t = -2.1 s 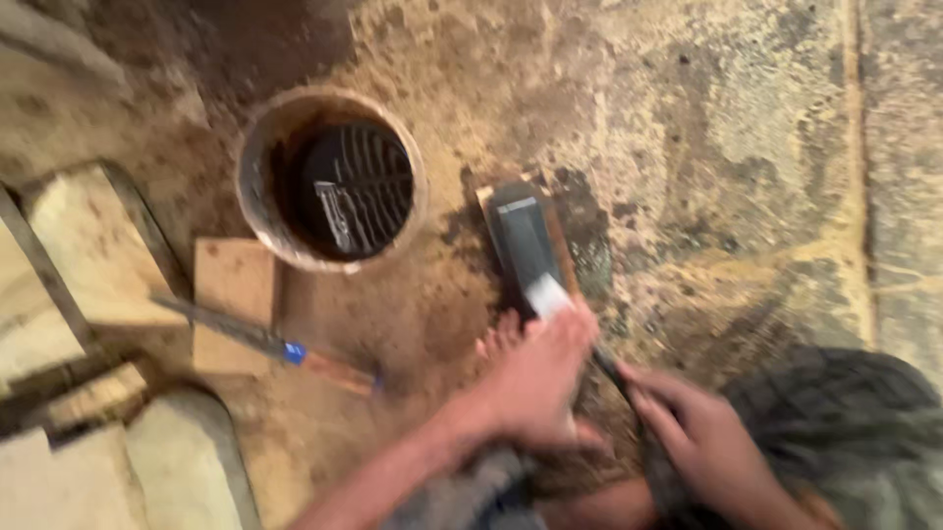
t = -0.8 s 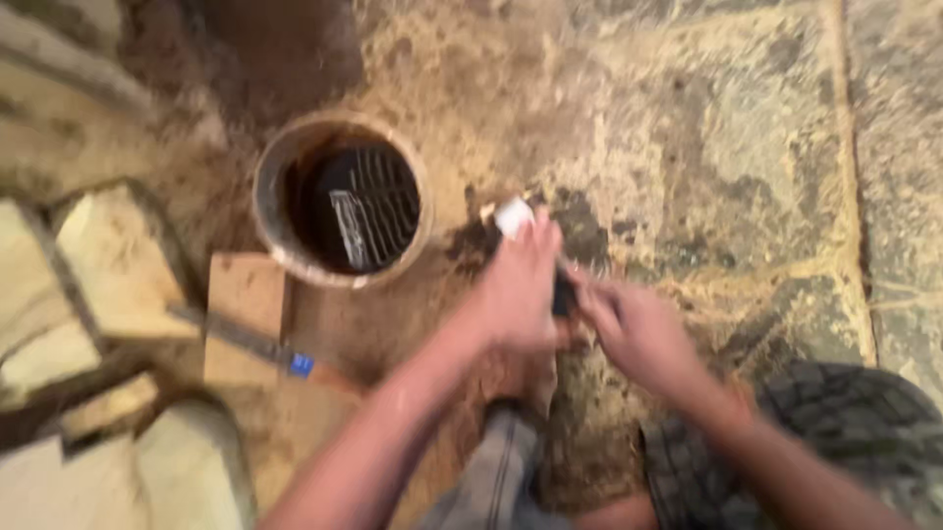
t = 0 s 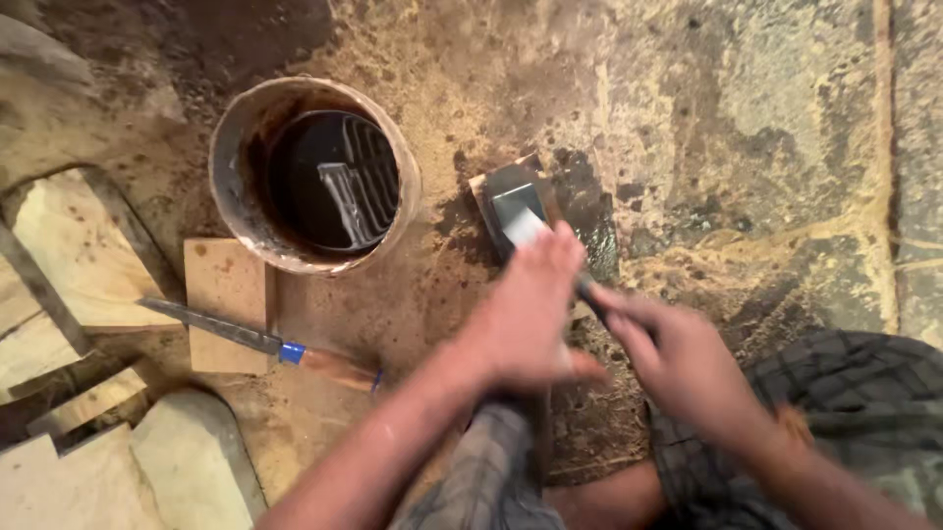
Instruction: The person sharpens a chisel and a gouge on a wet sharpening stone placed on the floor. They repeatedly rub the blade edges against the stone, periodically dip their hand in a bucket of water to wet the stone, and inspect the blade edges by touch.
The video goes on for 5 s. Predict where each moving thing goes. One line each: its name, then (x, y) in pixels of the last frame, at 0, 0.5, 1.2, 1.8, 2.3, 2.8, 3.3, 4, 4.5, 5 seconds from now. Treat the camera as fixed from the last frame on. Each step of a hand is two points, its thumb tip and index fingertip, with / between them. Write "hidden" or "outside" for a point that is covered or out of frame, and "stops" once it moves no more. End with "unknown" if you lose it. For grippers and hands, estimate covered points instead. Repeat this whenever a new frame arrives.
chisel with dark green handle: (584, 287) (579, 288) (586, 296) (609, 351) (612, 350) (603, 343) (609, 344) (577, 270) (566, 245) (575, 240)
left hand: (601, 382)/(571, 242) (597, 379)/(565, 248) (617, 371)/(566, 237) (616, 399)/(583, 268) (610, 411)/(588, 272) (599, 404)/(583, 268) (603, 410)/(584, 272) (592, 354)/(560, 231) (588, 331)/(560, 208) (594, 323)/(565, 205)
right hand: (624, 337)/(610, 303) (616, 334)/(603, 301) (612, 327)/(596, 290) (629, 372)/(614, 335) (632, 376)/(618, 336) (621, 360)/(606, 325) (632, 370)/(615, 333) (614, 307)/(597, 279) (610, 289)/(596, 263) (618, 281)/(603, 256)

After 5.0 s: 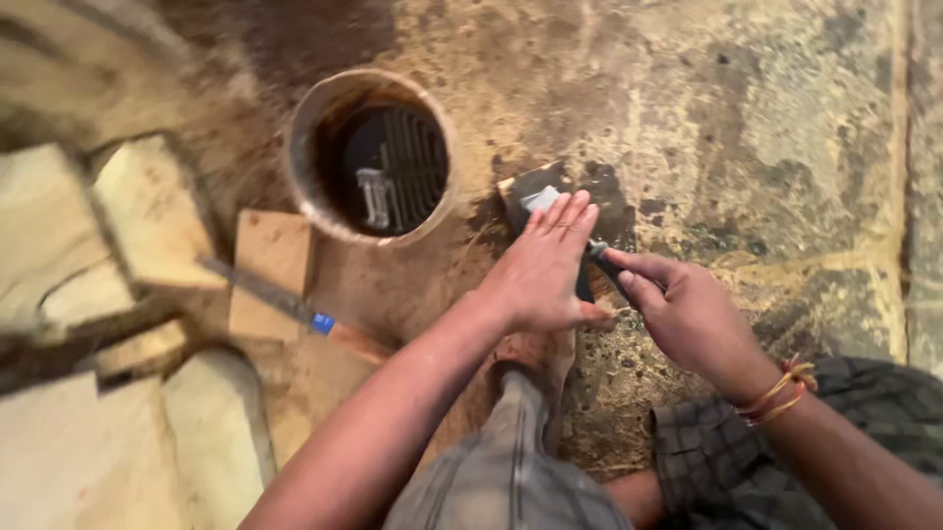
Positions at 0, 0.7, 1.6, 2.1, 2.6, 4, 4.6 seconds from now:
chisel with dark green handle: (595, 252) (628, 353) (629, 317) (602, 280) (618, 302) (665, 380) (678, 398)
left hand: (607, 332)/(588, 218) (616, 399)/(609, 271) (421, 170)/(403, 171) (541, 215)/(510, 169) (593, 287)/(590, 176) (695, 364)/(684, 300) (738, 385)/(698, 327)
right hand: (634, 293)/(621, 270) (643, 360)/(628, 326) (690, 360)/(627, 327) (651, 311)/(600, 313) (660, 360)/(594, 325) (664, 428)/(613, 390) (673, 429)/(604, 369)

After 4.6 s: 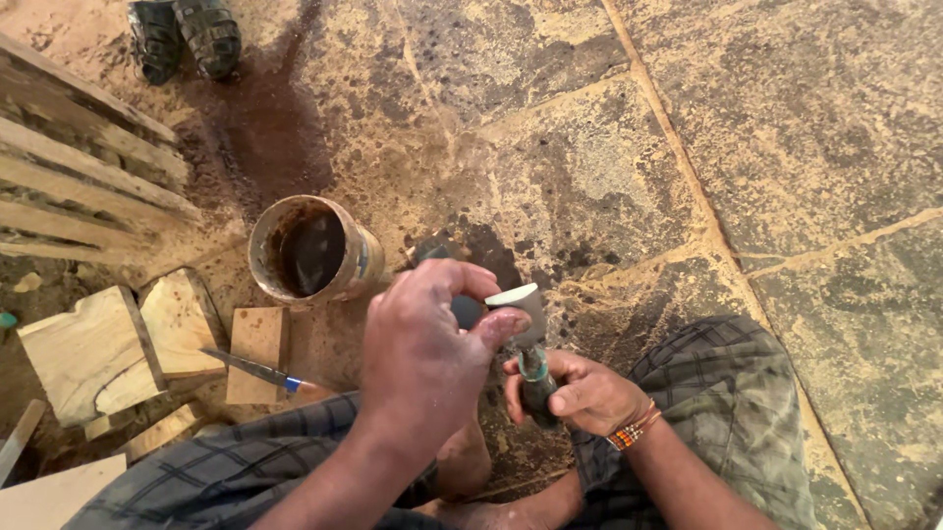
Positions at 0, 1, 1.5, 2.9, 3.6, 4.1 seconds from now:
chisel with dark green handle: (532, 362) (520, 364) (518, 366) (522, 374) (518, 376) (519, 361)
left hand: (523, 320)/(492, 289) (507, 318)/(494, 298) (490, 304)/(506, 303) (536, 329)/(520, 300) (527, 321)/(530, 325) (554, 337)/(535, 335)
right hand: (559, 403)/(508, 371) (541, 408)/(495, 376) (538, 406)/(492, 378) (542, 413)/(515, 401) (525, 415)/(499, 402) (521, 405)/(498, 386)

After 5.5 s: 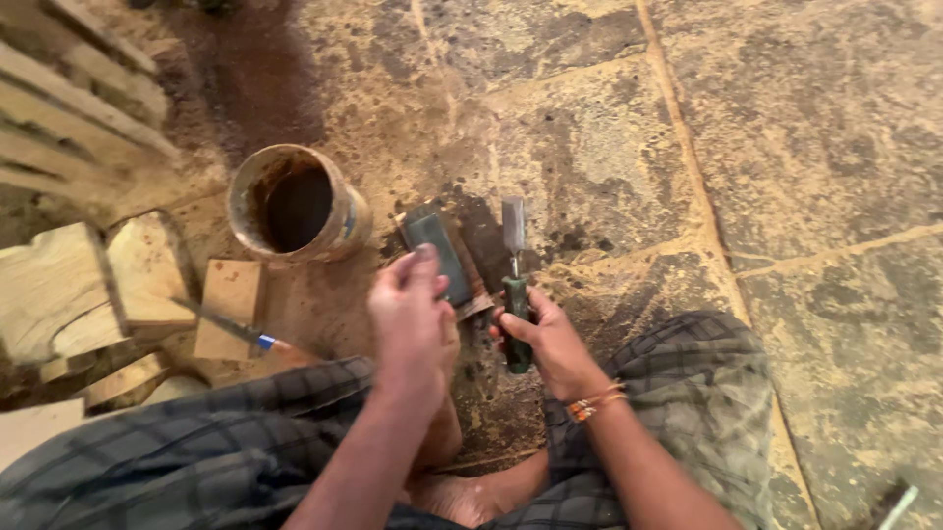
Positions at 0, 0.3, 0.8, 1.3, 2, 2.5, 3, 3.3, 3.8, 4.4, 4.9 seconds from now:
chisel with dark green handle: (514, 284) (499, 283) (478, 300) (496, 278) (529, 315) (525, 311) (515, 295) (519, 329) (519, 325) (520, 269) (520, 271)
left hand: (431, 248)/(426, 252) (362, 232)/(354, 227) (281, 277)/(279, 270) (266, 316)/(264, 300) (272, 213)/(276, 197) (364, 212)/(351, 216) (515, 336)/(490, 265) (512, 381)/(498, 288) (514, 382)/(513, 285) (523, 348)/(499, 245) (523, 348)/(500, 248)
right hand: (499, 317)/(498, 298) (476, 306)/(478, 286) (466, 333)/(465, 311) (484, 304)/(485, 291) (531, 361)/(543, 316) (536, 362)/(547, 315) (556, 346)/(551, 313) (555, 362)/(550, 335) (535, 352)/(527, 323) (558, 312)/(550, 286) (555, 311)/(550, 288)

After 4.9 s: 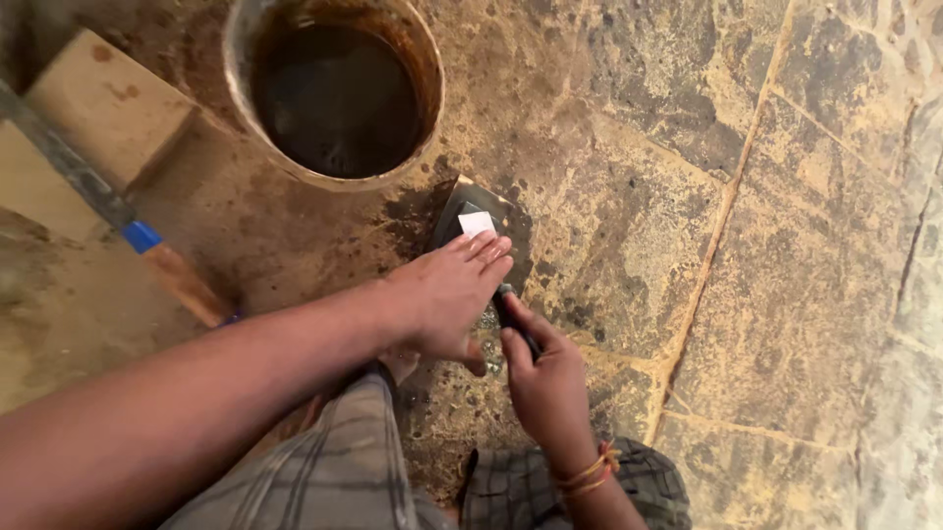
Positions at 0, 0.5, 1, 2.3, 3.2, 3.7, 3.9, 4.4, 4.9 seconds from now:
chisel with dark green handle: (501, 293) (503, 291) (500, 291) (488, 324) (475, 368) (488, 344) (503, 300) (496, 313) (506, 296)
left hand: (476, 387)/(503, 263) (480, 377)/(517, 254) (488, 366)/(514, 252) (470, 401)/(506, 274) (464, 440)/(505, 306) (486, 398)/(521, 277) (480, 392)/(520, 261) (477, 403)/(515, 274) (487, 375)/(530, 248)
right hand: (506, 349)/(507, 318) (509, 350)/(507, 321) (506, 351)/(506, 317) (498, 374)/(496, 345) (491, 409)/(494, 379) (498, 378)/(501, 347) (513, 346)/(510, 320) (505, 367)/(503, 340) (520, 335)/(511, 321)

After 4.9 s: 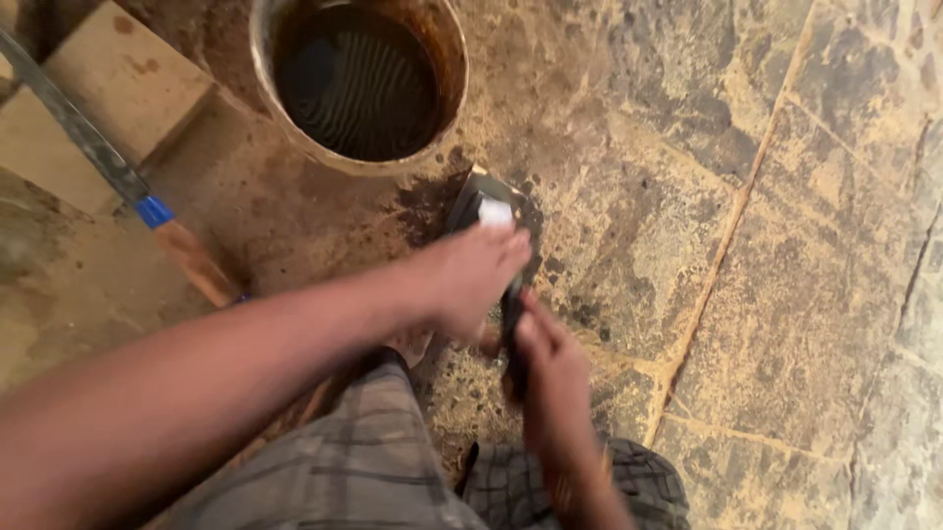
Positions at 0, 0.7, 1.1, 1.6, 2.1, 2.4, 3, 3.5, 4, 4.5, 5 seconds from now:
chisel with dark green handle: (513, 291) (490, 357) (477, 379) (477, 386) (482, 381) (510, 284) (480, 379) (479, 383) (478, 382) (474, 372) (468, 374)
left hand: (491, 370)/(540, 244) (484, 349)/(545, 267) (456, 406)/(528, 291) (456, 415)/(523, 306) (452, 425)/(513, 313) (485, 371)/(531, 245) (466, 431)/(516, 295) (461, 423)/(513, 296) (470, 427)/(516, 298) (463, 428)/(512, 295) (463, 418)/(510, 287)
right hand: (524, 332)/(515, 317) (503, 376)/(501, 358) (509, 360)/(495, 368) (494, 378)/(496, 342) (500, 376)/(505, 349) (511, 341)/(510, 313) (504, 373)/(502, 351) (498, 368)/(502, 340) (502, 368)/(497, 347) (486, 373)/(486, 345) (481, 393)/(484, 350)

